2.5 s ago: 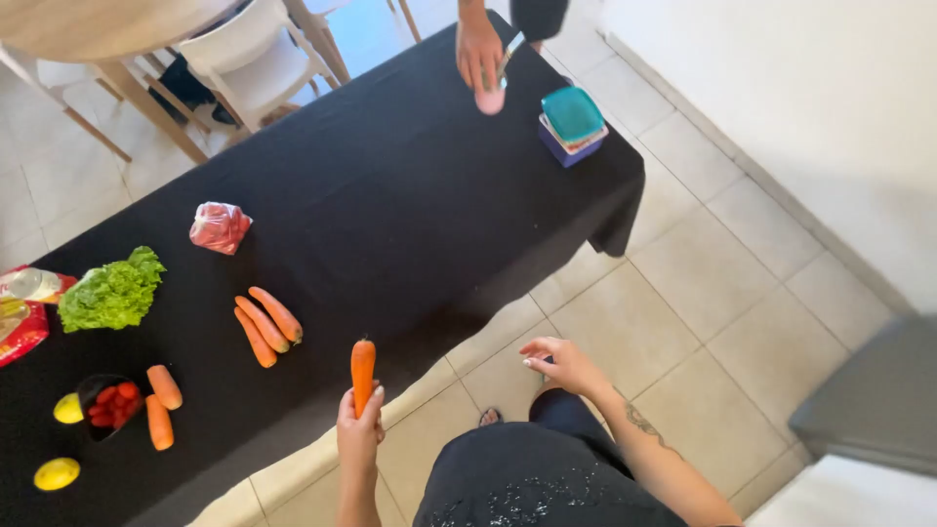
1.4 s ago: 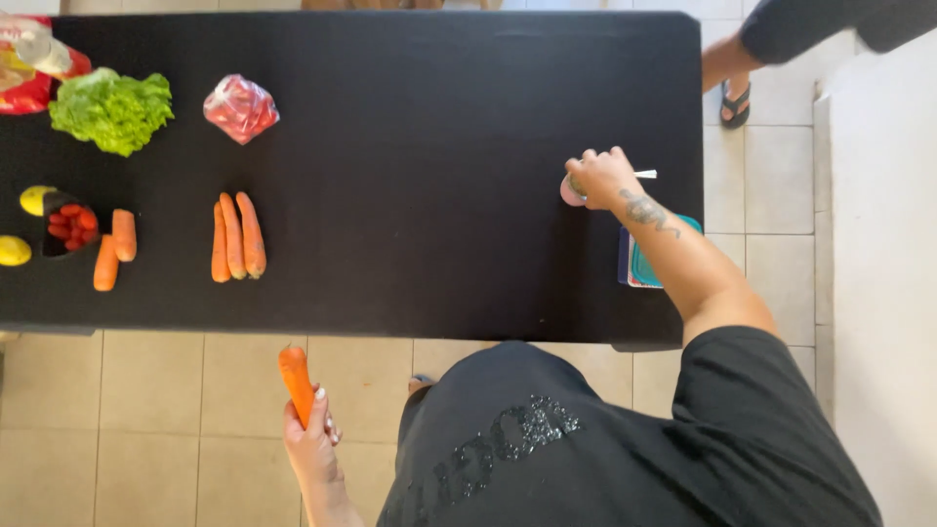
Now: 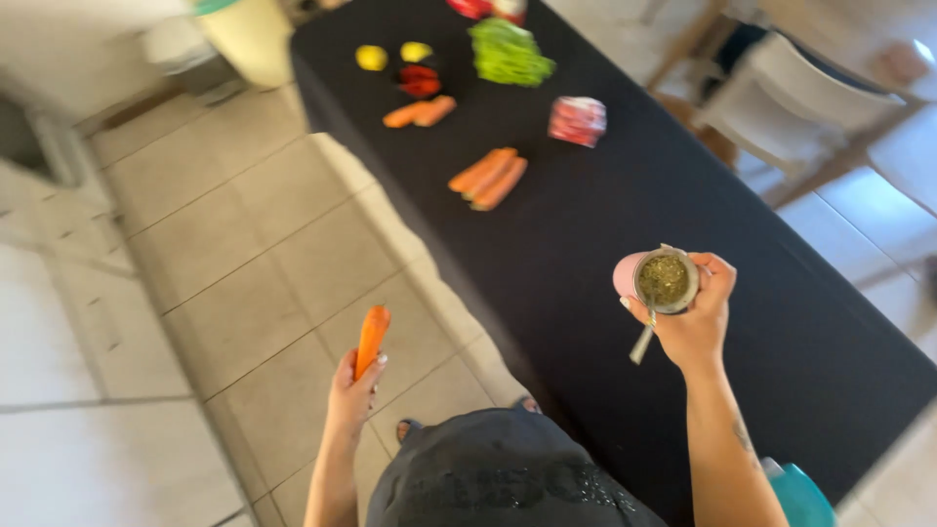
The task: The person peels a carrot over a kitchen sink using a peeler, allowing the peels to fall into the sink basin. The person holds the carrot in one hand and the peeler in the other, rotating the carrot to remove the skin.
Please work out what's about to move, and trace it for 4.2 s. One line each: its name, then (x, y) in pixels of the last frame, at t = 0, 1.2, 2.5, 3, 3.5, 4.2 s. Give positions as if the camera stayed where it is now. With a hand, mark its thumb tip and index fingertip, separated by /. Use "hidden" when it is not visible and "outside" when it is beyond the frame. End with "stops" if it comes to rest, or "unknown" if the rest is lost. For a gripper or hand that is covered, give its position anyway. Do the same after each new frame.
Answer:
short carrot: (370, 341) outside outside outside outside outside
pink mate cup with metal straw: (656, 280) outside outside outside outside outside
left hand: (382, 360)/(380, 355) outside outside outside outside outside
right hand: (626, 302)/(695, 261) outside outside outside outside outside

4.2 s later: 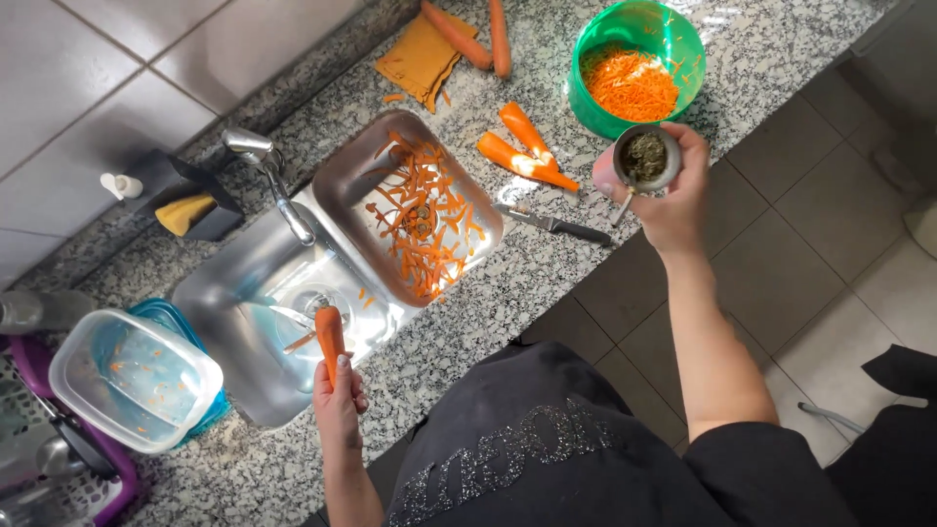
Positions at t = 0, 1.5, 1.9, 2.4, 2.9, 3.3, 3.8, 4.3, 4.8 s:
short carrot: (331, 343) (366, 294) (361, 294) (365, 291) (370, 285) (375, 291) (379, 287) (365, 290) (377, 291)
pink mate cup with metal straw: (637, 162) (577, 187) stops
black-handled knife: (553, 224) (417, 223) (426, 222) (420, 223) (409, 247) (417, 250) (412, 246) (408, 241) (419, 240)
left hand: (342, 357)/(351, 355) (378, 321)/(369, 309) (374, 310)/(376, 305) (372, 311)/(381, 308) (373, 312)/(380, 316) (376, 312)/(380, 309) (370, 307)/(387, 306) (382, 304)/(378, 300) (389, 309)/(380, 298)
right hand: (608, 187)/(664, 132) (445, 231)/(427, 221) (449, 229)/(426, 217) (450, 233)/(432, 218) (452, 252)/(415, 247) (452, 255)/(416, 250) (473, 220)/(433, 211) (450, 251)/(421, 242) (453, 244)/(415, 238)

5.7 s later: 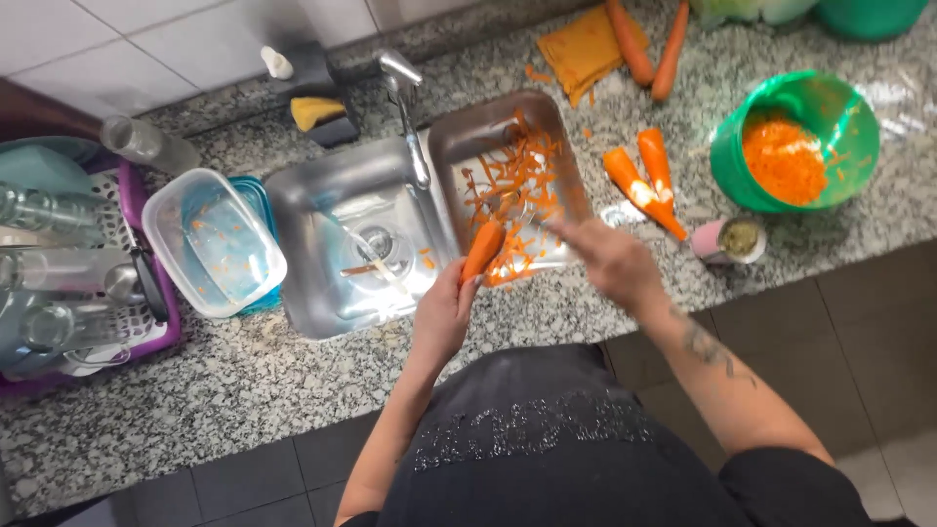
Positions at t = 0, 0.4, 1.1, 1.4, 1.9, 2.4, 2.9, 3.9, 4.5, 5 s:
black-handled knife: (539, 221) (519, 237) (505, 256) (515, 245) (545, 195) (533, 234) (541, 208) (539, 232) (543, 245) (532, 250)
left hand: (480, 277)/(478, 264) (483, 274)/(476, 262) (488, 272)/(484, 267) (487, 277)/(482, 269) (488, 285)/(468, 264) (486, 278)/(480, 270) (492, 282)/(482, 272) (483, 283)/(477, 275) (470, 282)/(478, 288) (474, 266)/(494, 276)
right hand: (576, 240)/(543, 220) (561, 254)/(538, 236) (550, 273)/(526, 254) (556, 261)/(531, 243) (583, 226)/(560, 200) (565, 252)/(541, 235) (578, 229)/(553, 208) (570, 251)/(542, 234) (562, 267)/(544, 252) (568, 267)/(538, 248)

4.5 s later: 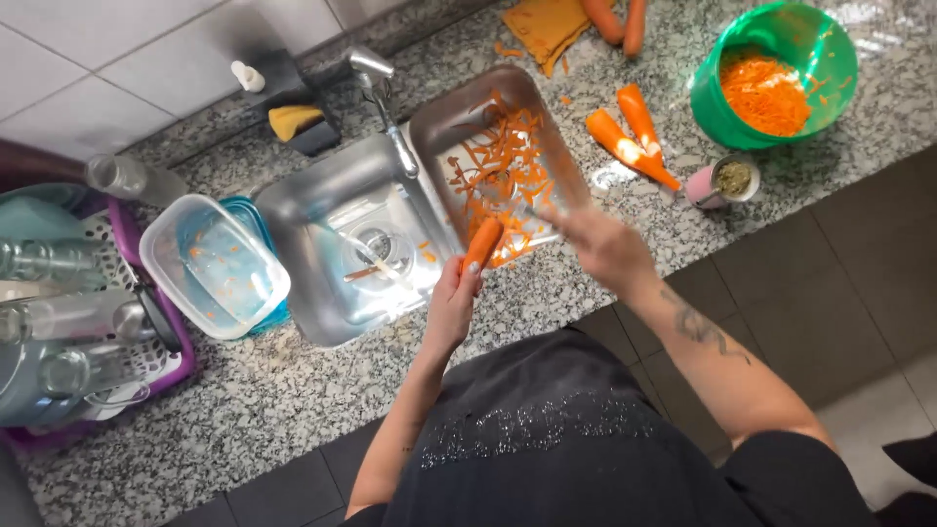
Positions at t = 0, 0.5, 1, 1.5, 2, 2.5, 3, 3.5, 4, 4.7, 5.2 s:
short carrot: (482, 247) (491, 243) (509, 229) (503, 223) (510, 229) (539, 244) (535, 234) (510, 220) (505, 216) (607, 150) (617, 157)
black-handled knife: (542, 215) (531, 222) (562, 181) (550, 174) (543, 195) (543, 200) (532, 205) (531, 205) (543, 212) (628, 153) (619, 99)
left hand: (475, 263)/(484, 268) (477, 247)/(498, 255) (496, 237)/(515, 245) (487, 228)/(510, 238) (491, 233)/(521, 244) (524, 235)/(546, 271) (522, 227)/(537, 266) (509, 227)/(508, 243) (486, 214)/(514, 229) (503, 235)/(502, 229) (519, 241)/(517, 224)
right hand: (564, 233)/(543, 222) (570, 234)/(537, 219) (588, 194)/(556, 177) (573, 188)/(548, 172) (577, 206)/(555, 194) (561, 249)/(554, 223) (541, 253)/(545, 220) (516, 203)/(534, 228) (534, 176)/(524, 207) (614, 177)/(628, 168) (624, 116)/(636, 98)

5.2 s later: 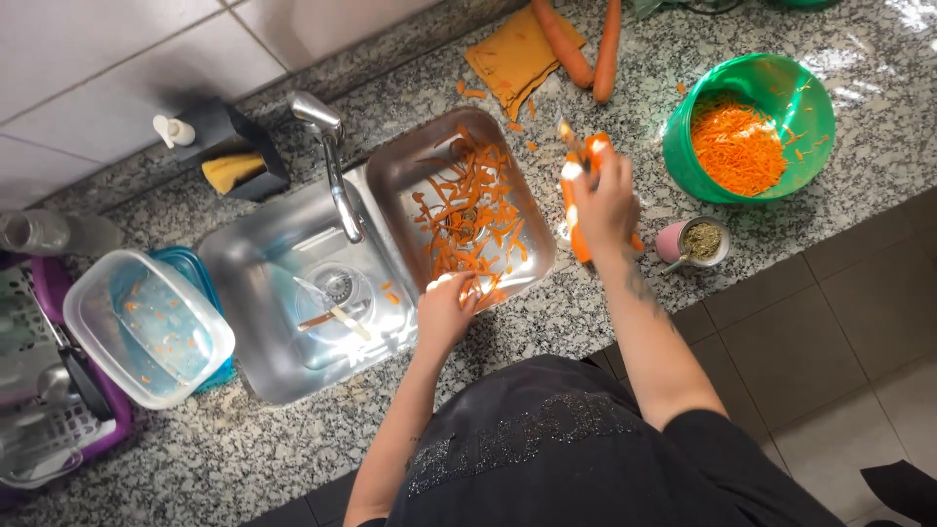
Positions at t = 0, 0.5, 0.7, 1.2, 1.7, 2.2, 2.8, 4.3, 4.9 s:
black-handled knife: (580, 155) (630, 56) (580, 154) (487, 285) (458, 300) (499, 201) (490, 245) (462, 287) (456, 328)
long carrot: (608, 48) (620, 43) (540, 97) (405, 262) (429, 281) (395, 313) (428, 305) (428, 301) (427, 294)
left hand: (478, 295)/(476, 275) (470, 288)/(468, 275) (482, 262)/(479, 245) (465, 301)/(437, 283) (468, 340)/(445, 316) (447, 343)/(438, 330) (461, 351)/(438, 320) (458, 342)/(439, 315) (456, 332)/(446, 319)
right hand: (585, 174)/(598, 155) (617, 67)/(623, 83) (555, 164)/(557, 183) (511, 311)/(495, 277) (497, 311)/(481, 291) (521, 224)/(510, 198) (507, 259)/(488, 247) (498, 301)/(481, 290) (492, 338)/(474, 322)

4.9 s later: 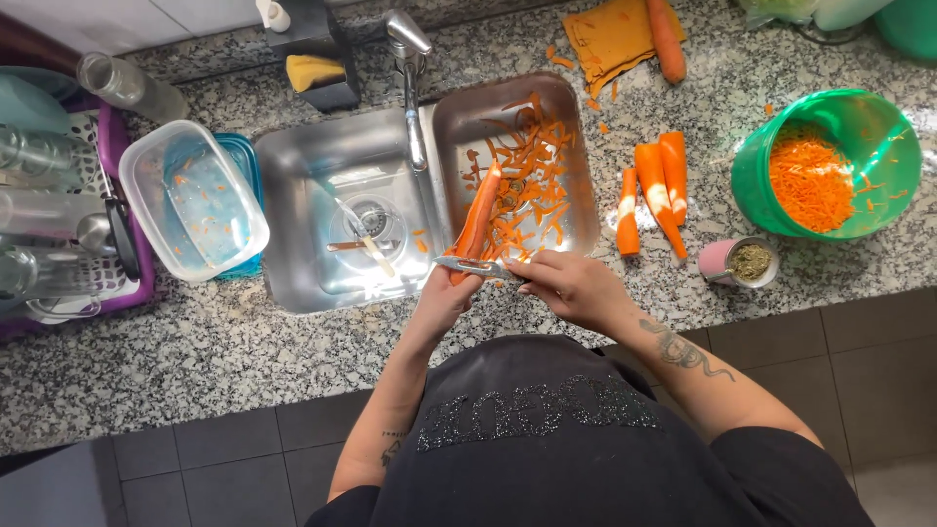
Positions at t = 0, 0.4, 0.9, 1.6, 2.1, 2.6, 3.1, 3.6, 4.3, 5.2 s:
black-handled knife: (490, 269) (562, 163) (493, 266) (535, 219) (577, 159) (495, 260) (545, 185) (564, 169) (554, 180) (582, 151)
long carrot: (476, 225) (482, 236) (484, 228) (483, 233) (472, 223) (483, 217) (469, 230) (490, 235) (491, 239) (483, 235)
left hand: (486, 277)/(479, 263) (488, 293)/(476, 266) (482, 276)/(472, 242) (483, 278)/(476, 247) (466, 280)/(473, 262) (475, 271)/(474, 250) (480, 273)/(469, 253) (490, 291)/(482, 263) (490, 295)/(485, 267) (485, 294)/(478, 254)
right hand: (523, 287)/(510, 267) (577, 184)/(575, 171) (520, 288)/(512, 268) (549, 242)/(539, 225) (591, 182)/(588, 166) (521, 277)/(508, 260) (562, 211)/(559, 195) (580, 188)/(580, 178) (569, 204)/(566, 191) (593, 173)/(595, 158)

